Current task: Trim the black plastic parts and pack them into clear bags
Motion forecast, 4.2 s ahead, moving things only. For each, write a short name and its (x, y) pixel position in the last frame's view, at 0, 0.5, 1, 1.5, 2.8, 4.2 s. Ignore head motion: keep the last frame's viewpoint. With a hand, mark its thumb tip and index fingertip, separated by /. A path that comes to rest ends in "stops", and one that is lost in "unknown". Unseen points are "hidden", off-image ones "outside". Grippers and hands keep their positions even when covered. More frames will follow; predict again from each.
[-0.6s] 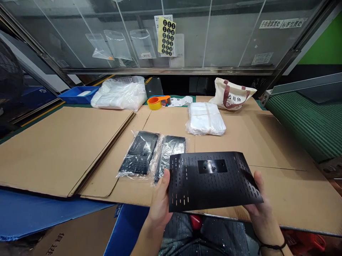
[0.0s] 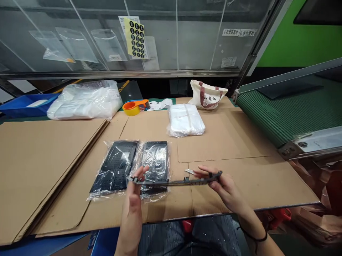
black slotted plastic panel: (175, 182) (183, 176) (182, 177) (219, 127) (215, 133) (203, 139)
left hand: (131, 189)/(143, 168) (154, 191)/(139, 169) (167, 192)/(140, 168) (179, 133)/(181, 127) (182, 124)/(180, 123) (184, 124)/(182, 126)
right hand: (208, 180)/(198, 168) (208, 177)/(220, 151) (210, 173)/(208, 156) (227, 145)/(224, 147) (229, 145)/(224, 149) (214, 154)/(211, 158)

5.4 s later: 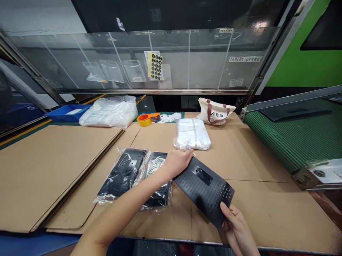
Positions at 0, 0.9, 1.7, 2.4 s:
black slotted plastic panel: (204, 188) (197, 184) (212, 161) (167, 172)
clear plastic bag: (184, 150) (180, 166) (210, 154) (167, 177)
left hand: (192, 155)/(192, 152) (192, 176)/(195, 164) (201, 249)/(211, 225) (148, 201)/(146, 185)
right hand: (221, 202)/(217, 202) (199, 213)/(197, 214) (202, 193)/(197, 194) (176, 207)/(161, 196)

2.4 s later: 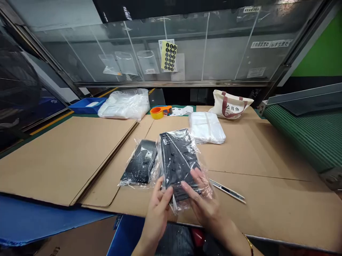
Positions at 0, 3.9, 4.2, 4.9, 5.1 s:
black slotted plastic panel: (180, 163) (140, 161) stops
black slotted plastic panel: (313, 105) hidden (225, 138) (193, 229) (189, 237)
silver utility knife: (227, 191) (227, 191) (227, 191) (219, 181) (218, 198)
clear plastic bag: (180, 167) (139, 163) stops

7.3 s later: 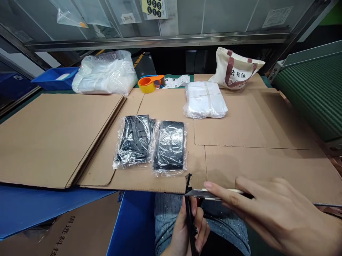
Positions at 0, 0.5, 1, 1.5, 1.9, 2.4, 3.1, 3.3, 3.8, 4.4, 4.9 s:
black slotted plastic panel: (190, 215) (190, 215) (190, 216) (198, 197) (199, 199) (198, 198) (196, 169) (210, 173) (215, 169) (213, 170) (204, 168)
silver utility knife: (218, 195) (218, 203) (220, 193) (222, 150) (230, 150) stops
left hand: (184, 197)/(193, 213) (187, 200)/(197, 218) (185, 197)/(194, 216) (171, 180)/(165, 170) (177, 186)/(168, 172) (174, 185)/(165, 172) (186, 183)/(178, 165) (165, 183)/(174, 169) (167, 172)/(179, 162) (166, 166)/(168, 158) (169, 169)/(164, 156)
right hand: (237, 203)/(208, 183) (239, 209)/(208, 190) (240, 204)/(214, 181) (222, 152)/(218, 145) (223, 170)/(211, 150) (217, 174)/(214, 169) (234, 164)/(222, 157) (246, 163)/(239, 162) (254, 159)/(238, 157) (262, 167)/(241, 163) (247, 166)/(231, 161)

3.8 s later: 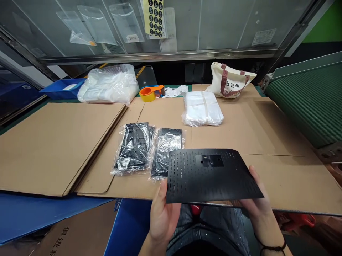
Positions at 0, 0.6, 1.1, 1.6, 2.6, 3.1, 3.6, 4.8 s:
black slotted plastic panel: (211, 176) (208, 176) (200, 175) (200, 173) (201, 173) (198, 175) (214, 169) (252, 148)
left hand: (163, 178)/(176, 169) (163, 173)/(165, 165) (166, 175)/(161, 163) (169, 182)/(156, 162) (175, 191)/(153, 169) (181, 196)/(155, 171) (173, 160)/(165, 139) (196, 122)/(194, 120)
right hand: (248, 165)/(234, 164) (254, 173)/(236, 169) (240, 172)/(226, 167) (226, 178)/(249, 156) (223, 175)/(234, 152) (221, 178)/(224, 155) (233, 182)/(228, 181) (253, 172)/(246, 172)

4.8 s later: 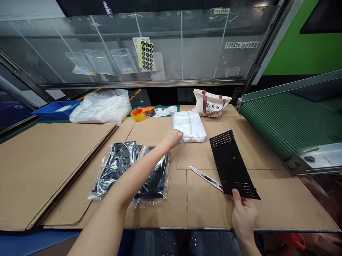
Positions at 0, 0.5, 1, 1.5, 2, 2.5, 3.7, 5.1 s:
black slotted plastic panel: (232, 164) (230, 164) (229, 164) (201, 145) (199, 145) (197, 164) (188, 173) (206, 152)
clear plastic bag: (187, 127) (187, 127) (188, 127) (185, 129) (183, 128) (184, 134) (164, 145) (205, 152)
left hand: (183, 140)/(181, 138) (185, 133)/(183, 131) (187, 130)/(184, 130) (188, 131)/(186, 132) (184, 118)/(183, 118) (183, 136)/(181, 139) (185, 154)/(194, 146) (194, 193)/(205, 177)
right hand: (234, 189)/(231, 190) (233, 188)/(228, 189) (232, 189)/(229, 188) (207, 162)/(204, 165) (205, 160)/(205, 165) (212, 181)/(210, 179) (198, 189)/(196, 188) (203, 180)/(201, 179)

